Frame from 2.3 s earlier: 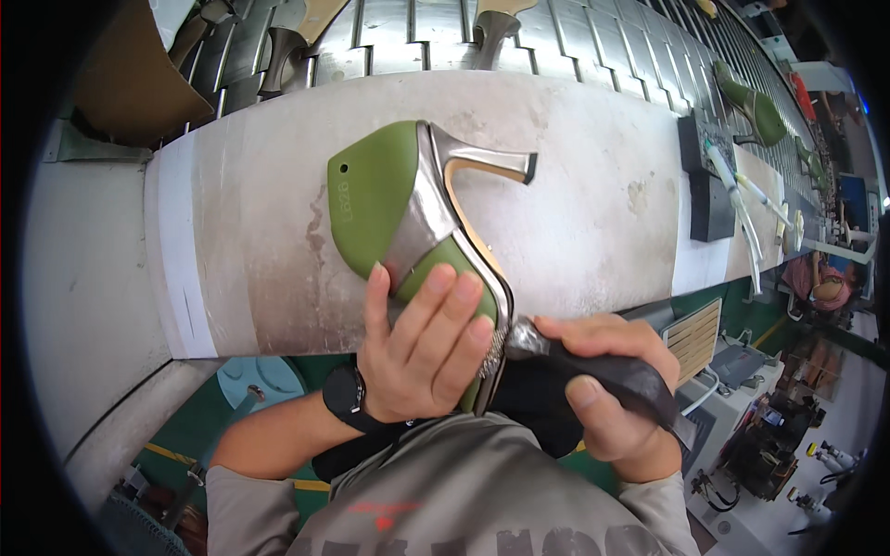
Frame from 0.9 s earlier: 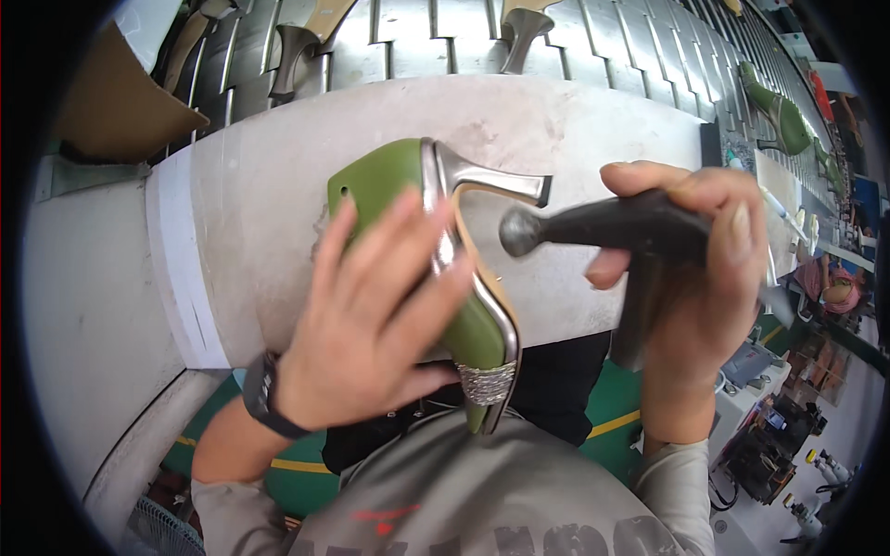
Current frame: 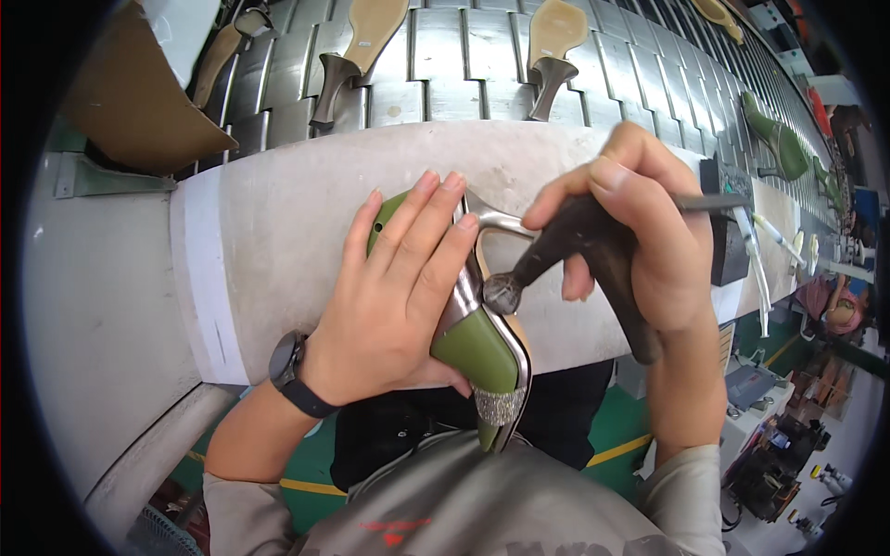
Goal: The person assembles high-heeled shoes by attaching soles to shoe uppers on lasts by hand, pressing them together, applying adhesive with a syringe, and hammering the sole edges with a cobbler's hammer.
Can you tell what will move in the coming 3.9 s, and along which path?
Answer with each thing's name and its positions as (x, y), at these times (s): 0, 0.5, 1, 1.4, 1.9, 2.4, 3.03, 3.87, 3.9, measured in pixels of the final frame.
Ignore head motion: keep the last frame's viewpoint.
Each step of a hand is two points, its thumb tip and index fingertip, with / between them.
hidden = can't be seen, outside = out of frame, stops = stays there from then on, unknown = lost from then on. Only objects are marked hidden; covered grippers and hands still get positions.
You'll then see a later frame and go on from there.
silver high-heeled shoe on green last: (459, 292) (468, 305) (451, 294) (448, 289) (620, 148) (689, 61) (683, 69) stops
cobbler's hammer: (591, 236) (602, 357) (626, 366) (634, 393) (647, 268) stops
tan sole with silver heel: (553, 49) (553, 49) (553, 49) (553, 49) (553, 49) (553, 49) (559, 52) (559, 82) (555, 79)
left hand: (462, 372)/(475, 211) (459, 356)/(529, 272) (470, 364)/(506, 301) (476, 356)/(500, 301) (468, 261)/(530, 145) outside outside outside outside
right hand: (612, 156)/(608, 191) (613, 311)/(604, 322) (667, 346)/(641, 345) (610, 344)/(620, 319) (570, 309)/(730, 259) (676, 67)/(712, 71) (591, 97)/(595, 88) (569, 142)/(573, 110) (566, 142)/(569, 110)

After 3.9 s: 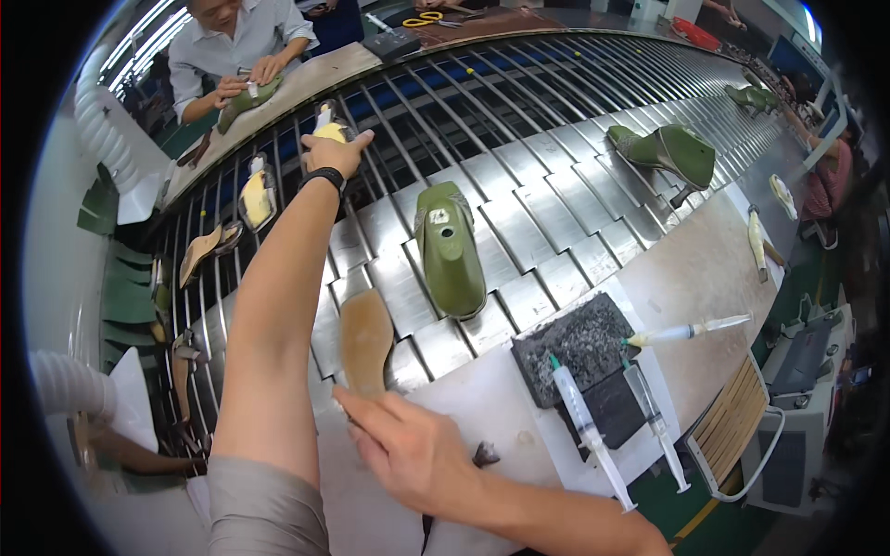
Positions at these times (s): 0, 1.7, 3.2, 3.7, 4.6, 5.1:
tan sole with silver heel: (366, 345) (389, 410) (477, 524) outside outside outside
silver shoe upper on green last: (331, 132) outside outside hidden hidden hidden
left hand: (375, 137)/(311, 136) outside/(177, 555) (144, 531)/(149, 510) outside unknown
right hand: (364, 427)/(356, 400) (405, 538)/(385, 532) outside outside outside outside

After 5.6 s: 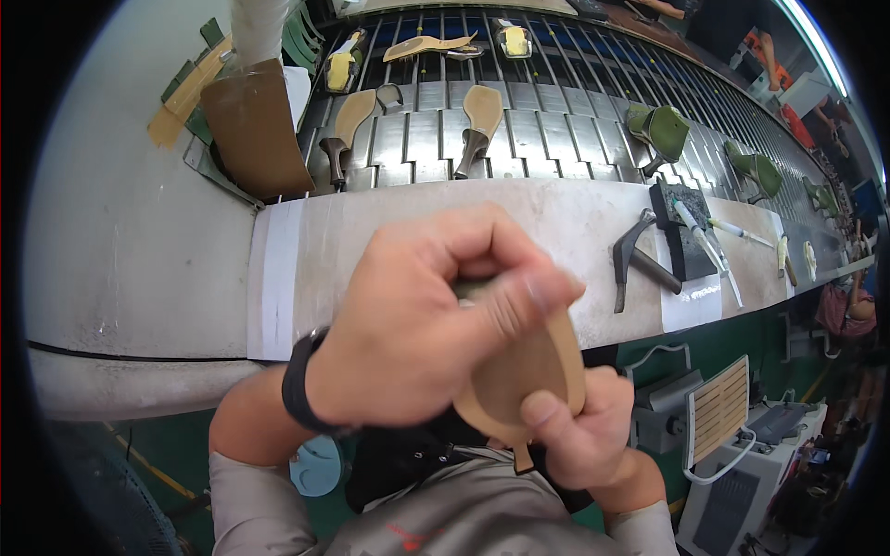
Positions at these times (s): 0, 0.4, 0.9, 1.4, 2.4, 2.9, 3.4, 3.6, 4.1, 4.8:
tan sole with silver heel: (526, 382) (584, 308) (580, 290) (458, 362) (449, 321) (463, 316) (484, 304) (468, 312) (460, 302) (370, 331)
silver shoe upper on green last: (494, 306) (517, 300) (523, 289) (459, 293) (475, 251) (480, 252) (485, 242) (478, 260) (419, 286) (356, 293)
left hand: (545, 271)/(547, 281) (528, 186)/(562, 173) (545, 243)/(564, 166) (377, 254)/(418, 224) (411, 313)/(408, 279) (426, 306)/(443, 277) (456, 282)/(454, 264) (520, 209)/(514, 184) (435, 212)/(458, 179) (305, 236)/(408, 256)
right hand: (519, 391)/(500, 400) (612, 287)/(559, 296) (604, 281)/(555, 292) (485, 396)/(484, 391) (475, 332)/(491, 320) (496, 318)/(514, 306) (503, 301)/(519, 292) (522, 302)/(527, 294) (493, 280)/(534, 189) (394, 325)/(387, 299)

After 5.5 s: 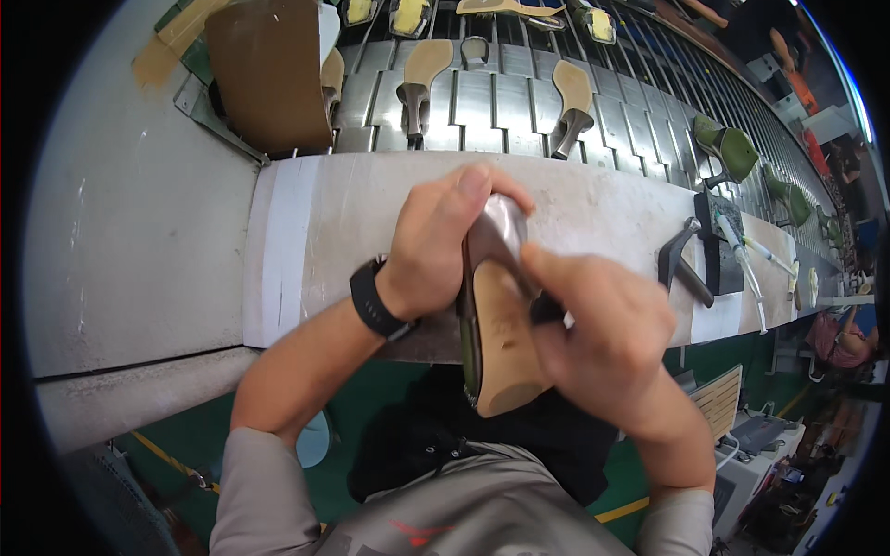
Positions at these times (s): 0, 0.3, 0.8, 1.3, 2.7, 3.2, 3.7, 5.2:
tan sole with silver heel: (503, 313) (532, 282) (528, 293) (535, 294) (544, 307) (520, 336) (521, 339) (540, 334)
silver shoe upper on green last: (473, 306) (497, 290) (491, 302) (500, 304) (506, 296) (520, 289) (520, 290) (536, 282)
left hand: (467, 159)/(522, 205) (514, 134)/(539, 176) (524, 144)/(553, 190) (537, 140)/(553, 191) (551, 214)/(528, 179) (486, 350)/(496, 283) (495, 359)/(496, 310) (523, 323)/(530, 226)
right hand: (535, 283)/(531, 245) (554, 229)/(556, 201) (525, 285)/(550, 292) (520, 276)/(571, 280) (510, 262)/(526, 231) (523, 340)/(552, 250) (509, 345)/(539, 265) (570, 306)/(578, 227)

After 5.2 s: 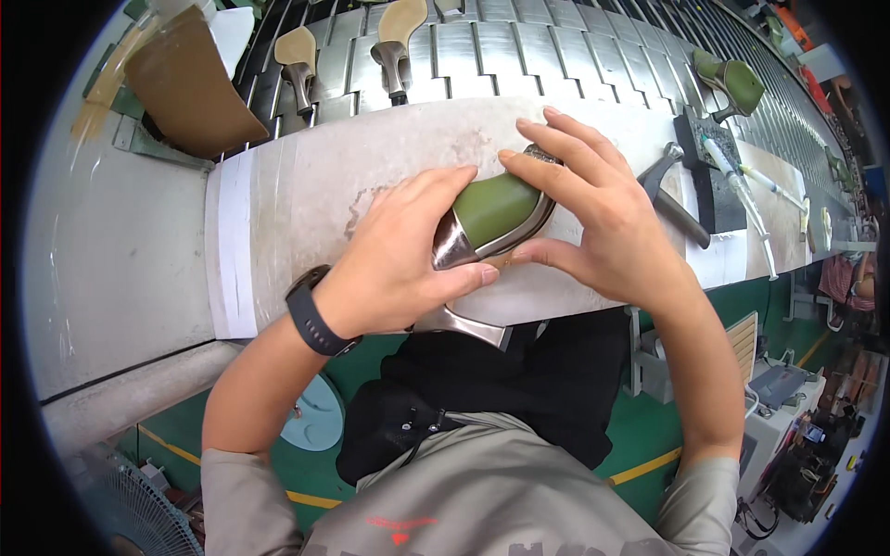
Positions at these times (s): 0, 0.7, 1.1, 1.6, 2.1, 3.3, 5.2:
cobbler's hammer: (662, 192) (646, 195) (658, 259) (644, 227) (642, 163) (557, 310) (621, 329)
tan sole with silver heel: (487, 278) (581, 276) (527, 235) (517, 239) (512, 231) (452, 264) (444, 295)
silver shoe upper on green last: (476, 222) (545, 245) (503, 203) (491, 202) (480, 189) (445, 216) (447, 232)
left hand: (477, 270)/(469, 166) outside (522, 244)/(526, 94) (514, 251)/(525, 116) (511, 260)/(513, 120) (478, 240)/(488, 117) (484, 244)/(482, 155)
right hand: (528, 246)/(515, 157) (656, 209)/(649, 165) (614, 230)/(610, 192) (585, 226)/(587, 177) (585, 176)/(577, 141) (506, 293)/(527, 247) (545, 307)/(569, 256)

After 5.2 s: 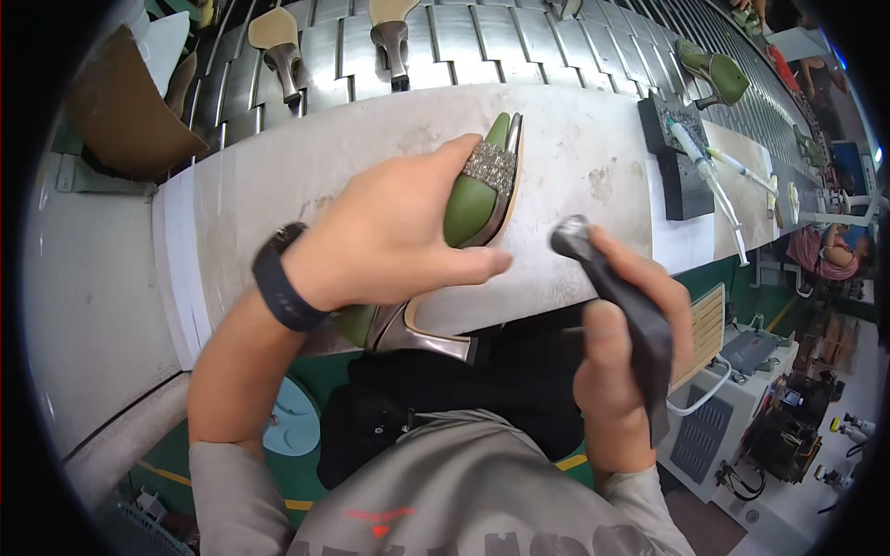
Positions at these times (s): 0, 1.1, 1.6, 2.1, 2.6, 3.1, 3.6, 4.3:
cobbler's hammer: (633, 313) (650, 237) (758, 426) (540, 393) (547, 340) (519, 422) (514, 483) (545, 306)
tan sole with silver heel: (452, 292) (556, 253) (555, 377) (420, 274) (406, 262) (410, 250) (417, 255) (421, 273)
silver shoe upper on green last: (452, 229) (484, 229) (446, 306) (361, 266) (354, 267) (359, 266) (358, 259) (367, 266)
left hand: (487, 239)/(476, 150) (576, 279)/(619, 128) (549, 339)/(628, 261) (428, 339)/(415, 306) (433, 347)/(418, 324) (432, 349)/(433, 323) (427, 338)/(429, 315) (434, 366)/(431, 346)
right hand: (560, 298)/(579, 249) (610, 206)/(604, 176) (684, 455)/(706, 367) (496, 392)/(492, 362) (501, 355)/(490, 304) (472, 406)/(460, 376) (462, 461)/(454, 435) (507, 326)/(495, 281)

